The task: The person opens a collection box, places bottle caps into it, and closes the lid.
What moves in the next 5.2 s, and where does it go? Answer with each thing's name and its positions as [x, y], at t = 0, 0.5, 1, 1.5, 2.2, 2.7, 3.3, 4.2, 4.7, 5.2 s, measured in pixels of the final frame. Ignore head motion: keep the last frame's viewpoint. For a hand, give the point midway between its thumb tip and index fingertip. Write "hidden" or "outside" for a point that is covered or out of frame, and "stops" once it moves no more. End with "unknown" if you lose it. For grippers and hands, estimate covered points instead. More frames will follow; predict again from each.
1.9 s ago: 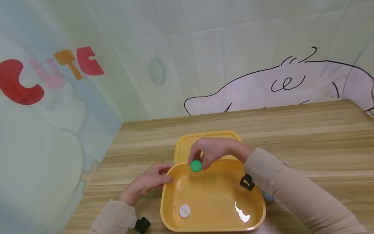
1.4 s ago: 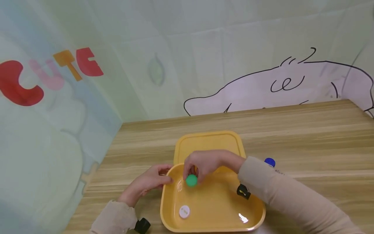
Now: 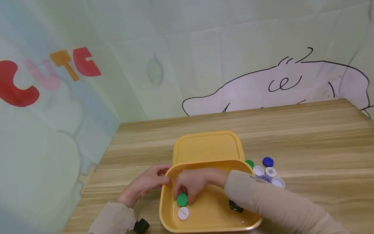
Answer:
right hand: [176, 200] [175, 203] [176, 199] [176, 195] [179, 185] [181, 177] [187, 168] [197, 162] [202, 158] [208, 157]

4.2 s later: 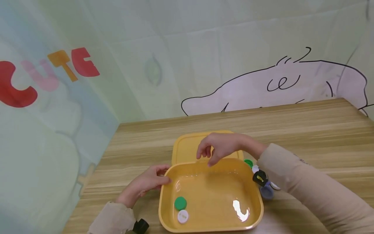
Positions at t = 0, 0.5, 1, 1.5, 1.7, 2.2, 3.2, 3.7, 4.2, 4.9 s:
right hand: [196, 162] [201, 158] [207, 157] [215, 156] [216, 156] [220, 156] [229, 154] [235, 153] [241, 152] [247, 151]

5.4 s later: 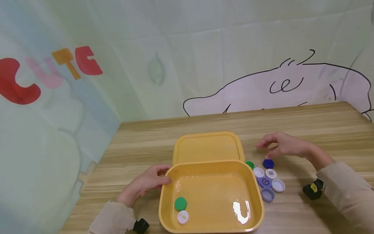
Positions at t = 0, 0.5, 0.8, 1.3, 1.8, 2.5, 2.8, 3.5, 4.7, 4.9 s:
dark blue bottle cap: [268, 164] [268, 164] [268, 164] [268, 164] [268, 164] [268, 164] [268, 164] [266, 164] [263, 155] [262, 154]
right hand: [252, 152] [254, 153] [254, 154] [253, 157] [254, 158] [257, 162] [258, 163] [257, 164] [255, 157] [253, 156]

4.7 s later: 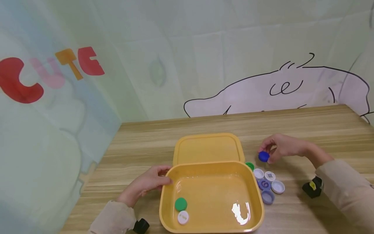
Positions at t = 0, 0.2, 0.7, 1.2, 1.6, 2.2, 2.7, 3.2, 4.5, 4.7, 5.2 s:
dark blue bottle cap: [264, 156] [262, 155] [257, 153] [253, 151] [248, 151] [239, 151] [232, 151] [225, 152] [206, 163] [204, 167] [196, 176]
right hand: [255, 158] [253, 157] [248, 155] [244, 154] [239, 153] [231, 152] [224, 153] [218, 153] [199, 165] [197, 168] [190, 178]

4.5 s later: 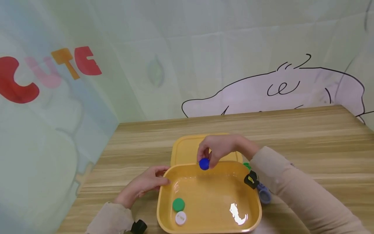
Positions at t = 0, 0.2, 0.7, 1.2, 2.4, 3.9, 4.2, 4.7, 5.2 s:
dark blue bottle cap: [204, 164] [202, 167] [194, 177] [188, 188] [180, 192] stops
right hand: [197, 165] [195, 168] [188, 178] [182, 189] [174, 192] [182, 170] [186, 164] [197, 157] [209, 153]

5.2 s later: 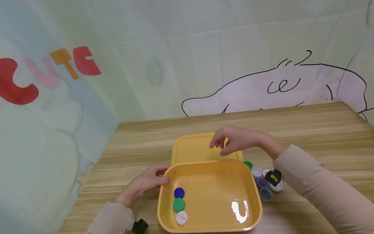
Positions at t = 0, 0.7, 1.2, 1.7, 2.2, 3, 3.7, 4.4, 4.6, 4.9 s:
green bottle cap: [248, 165] [248, 165] [248, 165] [248, 165] [246, 163] [247, 164] [248, 157] [238, 145] [233, 144] [225, 143]
right hand: [208, 152] [222, 151] [229, 153] [236, 157] [238, 163] [239, 167] [240, 159] [230, 147] [225, 146] [217, 145]

